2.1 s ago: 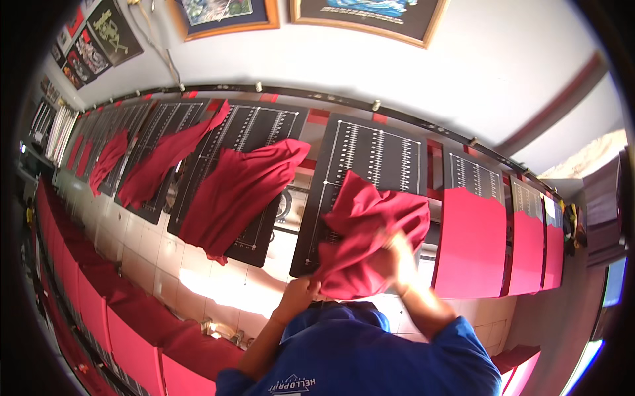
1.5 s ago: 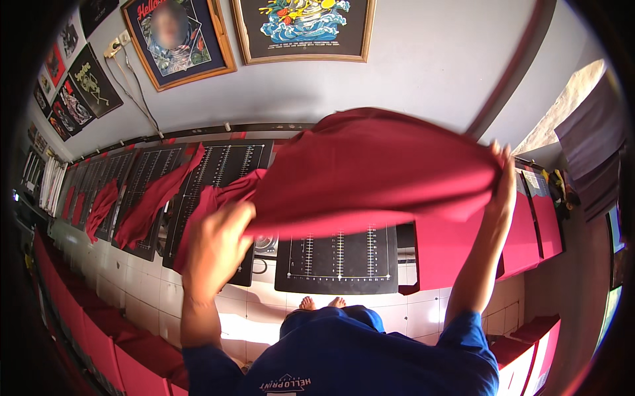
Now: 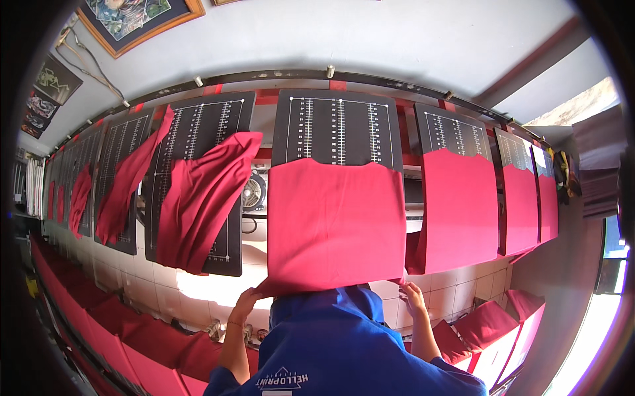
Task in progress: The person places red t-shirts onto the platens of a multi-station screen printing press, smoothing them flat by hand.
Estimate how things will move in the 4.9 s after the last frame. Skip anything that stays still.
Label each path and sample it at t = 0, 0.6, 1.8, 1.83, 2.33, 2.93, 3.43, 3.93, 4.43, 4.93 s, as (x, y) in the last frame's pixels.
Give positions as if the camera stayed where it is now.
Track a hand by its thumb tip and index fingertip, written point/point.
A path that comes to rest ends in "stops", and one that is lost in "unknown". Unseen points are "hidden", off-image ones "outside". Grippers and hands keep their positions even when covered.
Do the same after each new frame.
red t-shirt: (337, 226) (336, 218) (334, 203) (334, 203) (336, 201) (334, 208) (336, 209) (334, 209) stops
left hand: (261, 292)/(263, 292) (269, 171)/(263, 172) (267, 144)/(262, 151) (266, 144)/(262, 151) (304, 150)/(299, 140) (254, 244)/(265, 245) (253, 244)/(263, 246) (253, 245)/(264, 248) (258, 243)/(271, 245) (260, 249)/(270, 252)
right hand: (403, 284)/(401, 285) (397, 185)/(404, 183) (402, 152)/(405, 157) (402, 152)/(404, 157) (380, 157)/(390, 146) (408, 248)/(398, 246) (415, 251)/(405, 246) (408, 257)/(400, 258) (340, 225)/(343, 197) (312, 224)/(307, 194)

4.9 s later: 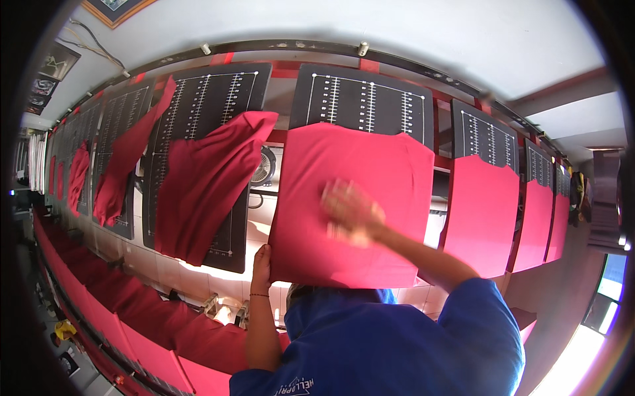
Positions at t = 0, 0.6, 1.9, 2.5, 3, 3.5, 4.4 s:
red t-shirt: (206, 186) (206, 186) (206, 186) (188, 201) (181, 207) (174, 81) (215, 192)
left hand: (267, 243)/(279, 245) (298, 249)/(277, 229) (181, 271)/(168, 267) (128, 243)/(135, 231) (108, 226)/(118, 214) (57, 119)/(66, 108) (159, 251)/(162, 252)
right hand: (328, 225)/(326, 192) (319, 216)/(316, 187) (265, 289)/(262, 282) (192, 257)/(209, 263) (214, 242)/(213, 228) (279, 26)/outside (287, 263)/(287, 255)

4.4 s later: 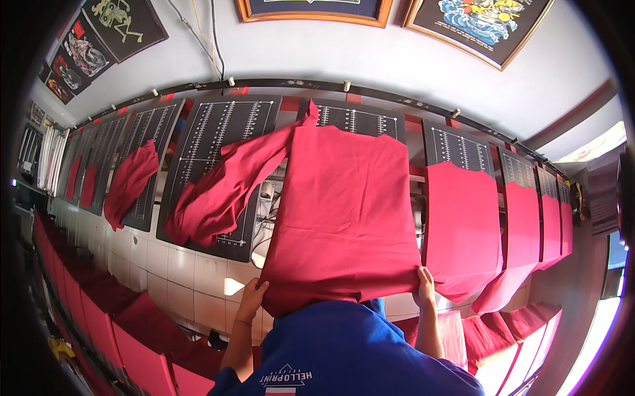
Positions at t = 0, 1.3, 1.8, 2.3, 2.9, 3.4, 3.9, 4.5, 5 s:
red t-shirt: (226, 188) (226, 188) (226, 188) (226, 188) (224, 171) (218, 176) stops
left hand: (267, 282)/(269, 283) (256, 219)/(245, 207) (256, 268)/(260, 277) (257, 280)/(262, 289) (258, 131)/(240, 132) (280, 162)/(279, 168) (282, 147)/(277, 152) (330, 161)/(326, 145) (264, 243)/(276, 249)
right hand: (420, 269)/(414, 265) (400, 294)/(401, 299) (403, 279)/(395, 281) (406, 283)/(398, 282) (410, 182)/(406, 184) (411, 178)/(410, 179) (412, 169)/(411, 170) (373, 176)/(375, 160) (410, 261)/(396, 261)

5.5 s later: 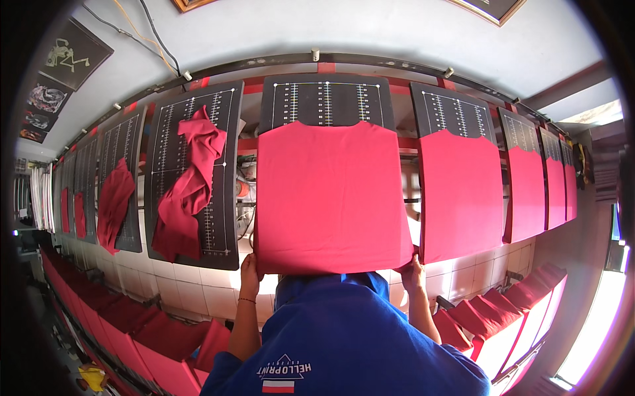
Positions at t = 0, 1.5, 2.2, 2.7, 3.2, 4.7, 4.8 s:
red t-shirt: (330, 198) (327, 198) (327, 195) (333, 192) (333, 189) (316, 203) (316, 203)
left hand: (252, 252)/(261, 258) (257, 265)/(261, 264) (297, 206)/(277, 184) (369, 168)/(354, 144) (402, 204)/(397, 179) (160, 245)/(161, 243) (171, 240)/(172, 240)
right hand: (416, 254)/(409, 246) (281, 150)/(294, 120) (350, 130)/(364, 110) (389, 146)/(392, 145) (382, 150)/(387, 141) (217, 230)/(220, 226) (207, 222)/(211, 216)

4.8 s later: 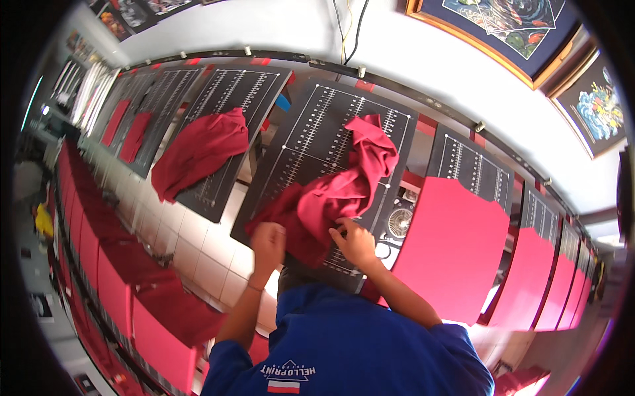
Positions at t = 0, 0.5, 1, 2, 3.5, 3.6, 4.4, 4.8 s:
red t-shirt: (327, 196) (323, 206) (304, 185) (313, 287) (314, 208) (315, 208) (327, 202) (324, 202)
left hand: (281, 233)/(280, 232) (304, 251)/(303, 241) (202, 146)/(203, 133) (206, 284)/(235, 255) (229, 262)/(236, 256) (226, 263)/(233, 256) (241, 233)/(239, 238) (232, 233)/(233, 237)
right hand: (334, 232)/(339, 227) (356, 240)/(350, 241) (524, 334)/(537, 310) (420, 256)/(431, 223) (368, 316)/(372, 309) (363, 318)/(367, 311) (423, 185)/(426, 189) (368, 266)/(381, 269)

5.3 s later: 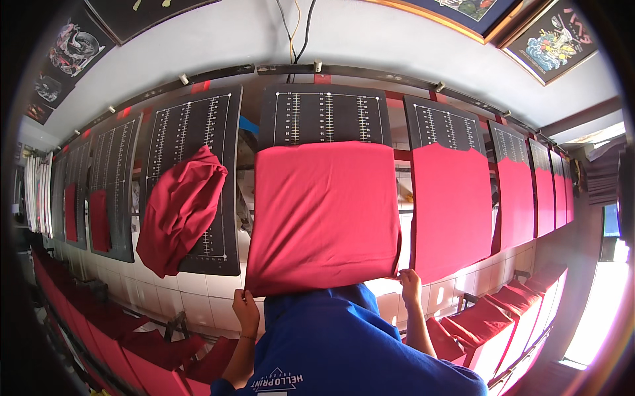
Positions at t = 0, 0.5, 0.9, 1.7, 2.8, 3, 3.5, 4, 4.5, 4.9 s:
red t-shirt: (324, 218) (326, 220) (325, 221) (325, 207) (329, 205) (324, 208) stops
left hand: (246, 290)/(248, 294) (247, 292)/(249, 296) (251, 288)/(247, 285) (296, 135)/(289, 137) (284, 150)/(274, 132) (253, 174)/(246, 166) (245, 253)/(241, 257) (244, 254)/(241, 256) (254, 142)/(250, 147) (250, 145)/(245, 151)
right hand: (401, 270)/(399, 270) (406, 263)/(407, 263) (403, 265)/(403, 260) (369, 138)/(373, 140) (372, 152)/(379, 134) (404, 174)/(404, 168) (403, 267)/(397, 272) (400, 267)/(393, 270) (397, 154)/(389, 156) (354, 183)/(358, 162)

